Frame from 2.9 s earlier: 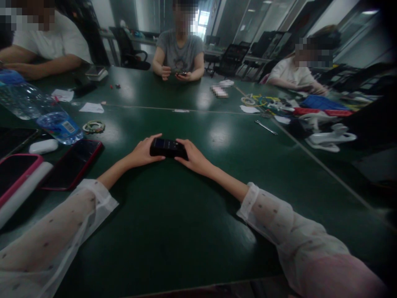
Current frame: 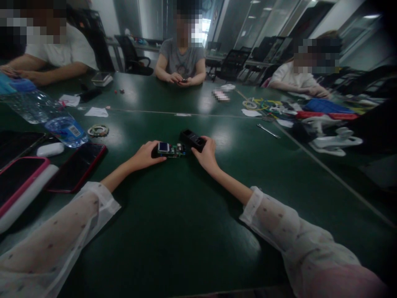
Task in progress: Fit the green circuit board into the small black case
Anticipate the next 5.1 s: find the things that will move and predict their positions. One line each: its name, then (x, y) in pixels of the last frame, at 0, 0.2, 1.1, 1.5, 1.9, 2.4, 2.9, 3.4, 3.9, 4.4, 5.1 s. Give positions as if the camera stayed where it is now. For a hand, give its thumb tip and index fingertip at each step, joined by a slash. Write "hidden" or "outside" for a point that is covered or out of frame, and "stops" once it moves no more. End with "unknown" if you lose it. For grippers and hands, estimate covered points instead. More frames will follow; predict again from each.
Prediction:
small black case cover: (193, 139) (192, 140) (176, 145) (174, 147) (174, 147) (174, 148) (172, 150) (173, 151) (174, 149) (174, 148) (207, 134)
left hand: (166, 159)/(165, 147) (166, 159)/(165, 147) (165, 159)/(163, 143) stops
right hand: (194, 149)/(201, 138) (193, 147)/(200, 137) (183, 155)/(183, 137) (181, 156)/(181, 139) (181, 157)/(181, 140) (181, 158)/(180, 141) (180, 160)/(180, 142) (181, 159)/(180, 145) (181, 158)/(182, 144) (181, 158)/(182, 143) (207, 144)/(216, 133)

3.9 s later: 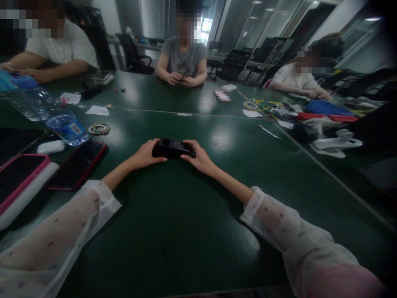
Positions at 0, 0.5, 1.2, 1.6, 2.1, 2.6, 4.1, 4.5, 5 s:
small black case cover: (174, 148) (174, 147) (208, 133) (204, 140) (203, 140) (203, 140) (175, 145) (173, 149) (172, 150)
right hand: (182, 157)/(182, 143) (182, 157)/(183, 142) (208, 143)/(217, 132) (204, 147)/(213, 136) (217, 139)/(224, 137) (213, 142)/(223, 137) (184, 154)/(184, 137) (182, 156)/(181, 141) (180, 160)/(180, 141)

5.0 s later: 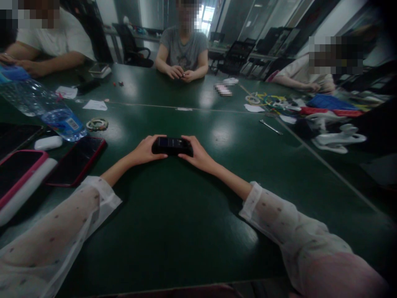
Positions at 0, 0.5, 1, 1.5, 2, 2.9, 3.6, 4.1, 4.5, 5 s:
small black case cover: (172, 146) (173, 146) (174, 144) (178, 142) (194, 125) (198, 134) stops
right hand: (180, 156)/(181, 137) (181, 155)/(180, 136) (182, 154)/(181, 138) (182, 152)/(183, 136) (195, 139)/(206, 125) (199, 139)/(210, 129) (199, 139)/(207, 130) stops

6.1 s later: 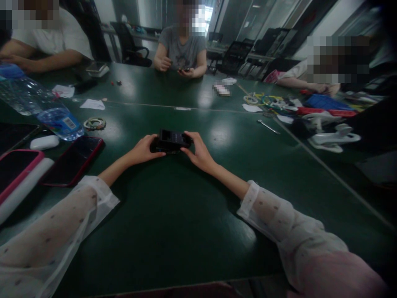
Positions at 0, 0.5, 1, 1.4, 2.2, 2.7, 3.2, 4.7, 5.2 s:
small black case cover: (175, 140) (171, 145) (171, 146) (171, 146) (175, 138) (195, 127) (196, 133) (194, 133) (192, 127)
right hand: (182, 149)/(183, 132) (179, 154)/(178, 137) (179, 155)/(179, 138) (179, 155)/(179, 139) (182, 149)/(185, 133) (196, 137)/(206, 127) (196, 140)/(204, 131) (195, 140)/(203, 131) (194, 136)/(203, 125)

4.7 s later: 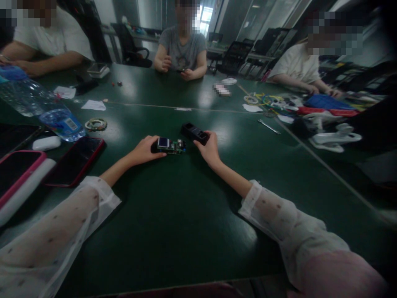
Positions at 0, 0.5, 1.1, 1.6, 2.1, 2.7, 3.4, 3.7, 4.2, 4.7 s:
small black case cover: (195, 133) (193, 127) (177, 138) (174, 144) (172, 146) (172, 145) (175, 142) (177, 139) (190, 131) (194, 134)
left hand: (165, 155)/(164, 143) (166, 155)/(164, 143) (165, 155)/(164, 142) (166, 156)/(164, 132) (166, 156)/(165, 137) (166, 155)/(166, 136) (165, 155)/(162, 138) (165, 154)/(163, 138) stops
right hand: (196, 141)/(203, 132) (195, 137)/(203, 126) (184, 149)/(187, 132) (180, 154)/(183, 135) (180, 156)/(180, 138) (180, 156)/(180, 139) (181, 153)/(182, 138) (182, 150)/(185, 135) (192, 140)/(200, 128) (195, 141)/(202, 132)

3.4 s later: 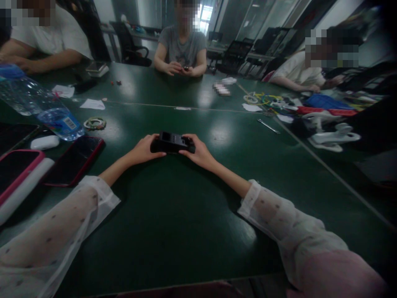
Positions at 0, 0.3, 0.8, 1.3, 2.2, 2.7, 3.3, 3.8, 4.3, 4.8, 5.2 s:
small black case cover: (175, 142) (177, 138) (190, 130) (194, 133) (192, 133) (177, 139) (175, 141) (173, 143) (171, 146) stops
right hand: (181, 152)/(182, 137) (181, 150)/(185, 134) (191, 139)/(200, 127) (195, 141)/(202, 131) (192, 139)/(200, 130) (183, 149)/(186, 132) (181, 151)/(183, 136) (180, 154)/(182, 136) (177, 159)/(177, 138) stops

